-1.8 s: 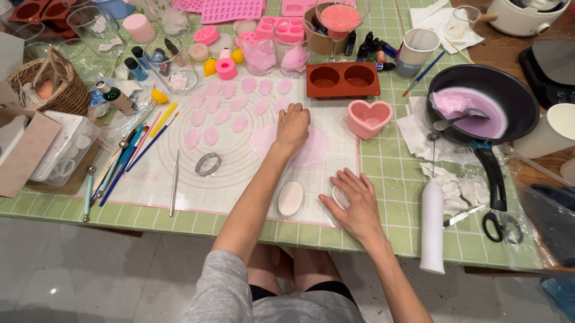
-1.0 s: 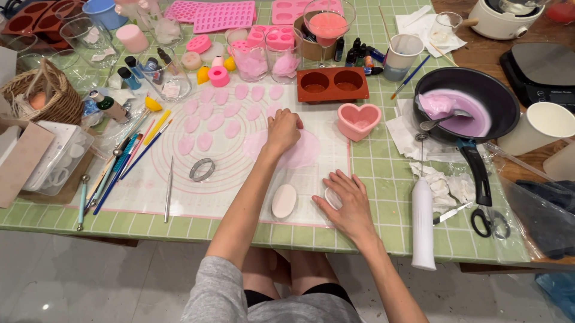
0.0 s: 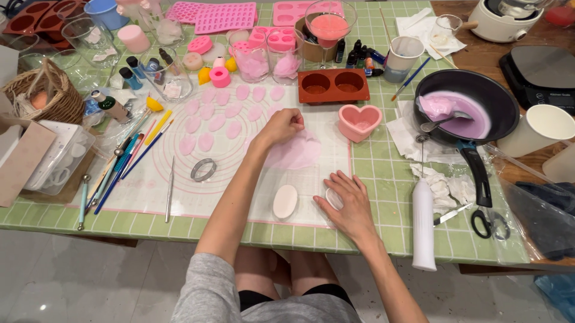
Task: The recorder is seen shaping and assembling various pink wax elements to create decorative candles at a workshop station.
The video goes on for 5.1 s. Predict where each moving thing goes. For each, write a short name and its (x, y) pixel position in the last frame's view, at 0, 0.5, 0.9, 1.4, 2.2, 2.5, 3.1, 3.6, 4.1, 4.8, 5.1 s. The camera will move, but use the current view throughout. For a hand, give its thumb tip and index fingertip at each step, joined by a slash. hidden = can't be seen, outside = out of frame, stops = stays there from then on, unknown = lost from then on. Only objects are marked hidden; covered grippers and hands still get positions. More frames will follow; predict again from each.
thin pink wax sheet scrap: (290, 150) (292, 150) (294, 153) (292, 153) (279, 142) (273, 133) (271, 122) (291, 137) (288, 133) (285, 128) (324, 138)
left hand: (300, 127)/(298, 127) (303, 133)/(303, 131) (303, 135)/(303, 140) (291, 131)/(294, 136) (270, 133)/(269, 122) (270, 124)/(269, 113) (271, 115)/(268, 101) (282, 147)/(284, 127) (279, 135)/(281, 120) (285, 132)/(284, 108) (266, 141)/(263, 133)
right hand: (317, 200)/(327, 183) (318, 201)/(327, 183) (321, 198)/(328, 178) (314, 162)/(317, 157) (292, 146)/(294, 131) (293, 150)/(290, 144) (284, 127)/(283, 130) (296, 132)/(296, 133) (301, 136)/(302, 134) (295, 112)/(286, 114) (325, 122)/(313, 122)

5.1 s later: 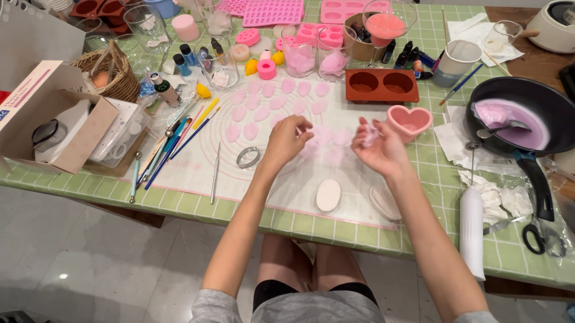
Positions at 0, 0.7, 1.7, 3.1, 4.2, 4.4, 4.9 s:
thin pink wax sheet scrap: (370, 136) (389, 156) (390, 157) (388, 162) (389, 162) (389, 161) (385, 155)
left hand: (313, 135)/(310, 126) (317, 142)/(315, 141) (315, 137)/(310, 133) (312, 135)/(309, 130) (302, 139)/(291, 138) (308, 140)/(297, 136) (380, 125)/(362, 105)
right hand: (374, 120)/(362, 119) (393, 138)/(381, 133) (395, 139)/(383, 135) (394, 141)/(382, 139) (393, 141)/(381, 139) (395, 141)/(382, 139) (397, 139)/(380, 129)

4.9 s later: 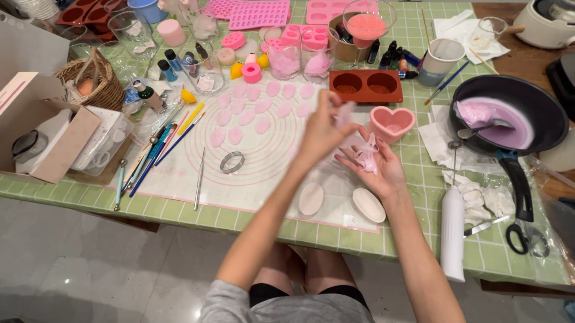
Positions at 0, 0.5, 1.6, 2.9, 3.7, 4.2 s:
thin pink wax sheet scrap: (367, 154) (379, 149) (426, 164) (437, 182) (440, 187) (455, 179)
left hand: (358, 125)/(340, 105) (380, 160)/(376, 150) (294, 158)/(308, 140) (296, 156)/(311, 142) (297, 153)/(310, 139) (300, 149)/(311, 137)
right hand: (379, 138)/(361, 128) (392, 139)/(378, 128) (436, 139)/(425, 133) (447, 162)/(437, 154) (449, 166)/(438, 157) (490, 159)/(458, 149)

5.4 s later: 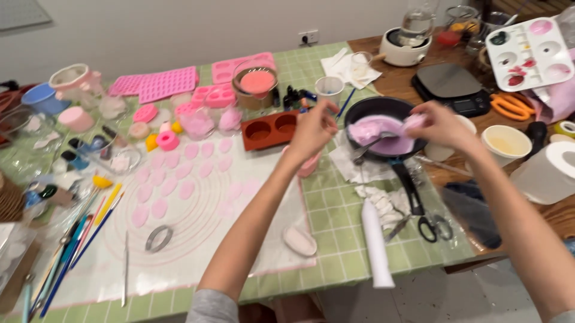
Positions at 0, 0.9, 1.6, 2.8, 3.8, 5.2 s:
thin pink wax sheet scrap: (414, 123) (387, 142) stops
white concave oval petal mold: (299, 240) (299, 240) (299, 240) (293, 234) (272, 231) (278, 226)
slim metal craft knife: (125, 268) (125, 268) (125, 268) (115, 250) (230, 193) (294, 200)
left hand: (333, 129)/(334, 110) (374, 117)/(376, 111) (423, 188)/(423, 169) (108, 270)/(92, 268) (207, 223)/(211, 221) (197, 214)/(194, 209)
right hand: (408, 135)/(415, 113) (392, 133)/(400, 127) (414, 183)/(410, 171) (278, 251)/(279, 213) (266, 210)/(265, 205) (295, 208)/(294, 201)

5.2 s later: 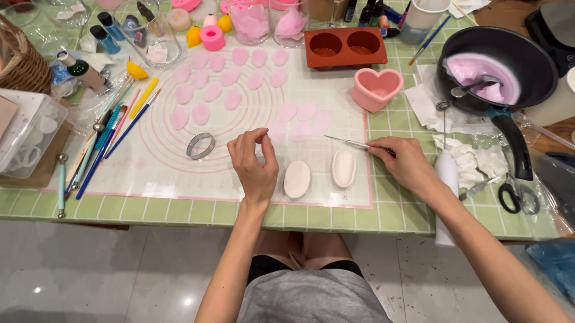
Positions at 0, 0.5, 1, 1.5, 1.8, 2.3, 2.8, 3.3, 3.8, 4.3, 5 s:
slim metal craft knife: (358, 144) (354, 142) (352, 142) (352, 142) (352, 142) (353, 141) (352, 141) (353, 140) (356, 139) (355, 142) (309, 143)
pink oval wax petal: (322, 120) (322, 120) (322, 120) (322, 120) (322, 120) (322, 120) (322, 120) (322, 120) (322, 120) (319, 104) (315, 81)
left hand: (266, 138)/(265, 131) (267, 140)/(268, 133) (267, 140)/(269, 134) (267, 142)/(269, 135) (266, 142)/(268, 136) (266, 141)/(268, 135) (266, 141)/(268, 135) (266, 142)/(268, 135) (271, 140)/(272, 132) (320, 132)/(320, 130) (306, 77)/(306, 76)
right hand: (371, 152)/(369, 144) (368, 151)/(365, 143) (367, 150)/(365, 142) (367, 149)/(364, 142) (367, 150)/(364, 144) (368, 149)/(366, 142) (370, 149)/(365, 141) (369, 146)/(365, 140) (370, 145)/(368, 139) (371, 148)/(370, 143) (316, 160)/(315, 144)

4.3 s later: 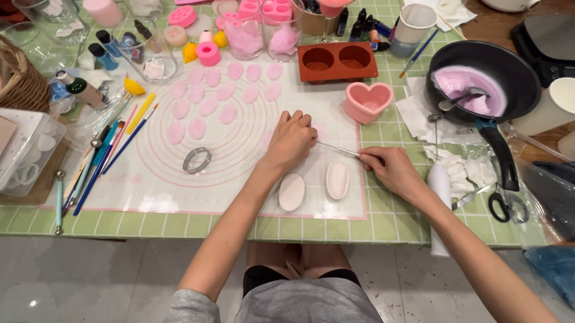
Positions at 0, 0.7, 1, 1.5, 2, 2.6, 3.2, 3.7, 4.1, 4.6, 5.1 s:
slim metal craft knife: (347, 152) (301, 155) (239, 162) (220, 172) stops
pink oval wax petal: (308, 116) (305, 94) (276, 107) (332, 168) (357, 173) (340, 185) (340, 182) (339, 181) (339, 179) stops
left hand: (312, 143)/(312, 141) (296, 90)/(297, 89) (257, 102)/(263, 105) (325, 162)/(326, 164) (346, 181)/(346, 169) (339, 189)/(336, 176) (329, 194)/(333, 182) (339, 209)/(339, 189) (341, 209)/(339, 190) (341, 204)/(338, 192) (341, 200)/(340, 187)
right hand: (364, 157)/(362, 152) (308, 171)/(307, 156) (248, 183)/(244, 169) (347, 197)/(347, 192) (367, 166)/(360, 167) (342, 171)/(342, 173) (335, 171)/(337, 168) (336, 170)/(338, 166) (341, 169)/(341, 166) (342, 162)/(345, 161) (340, 162)/(342, 162)

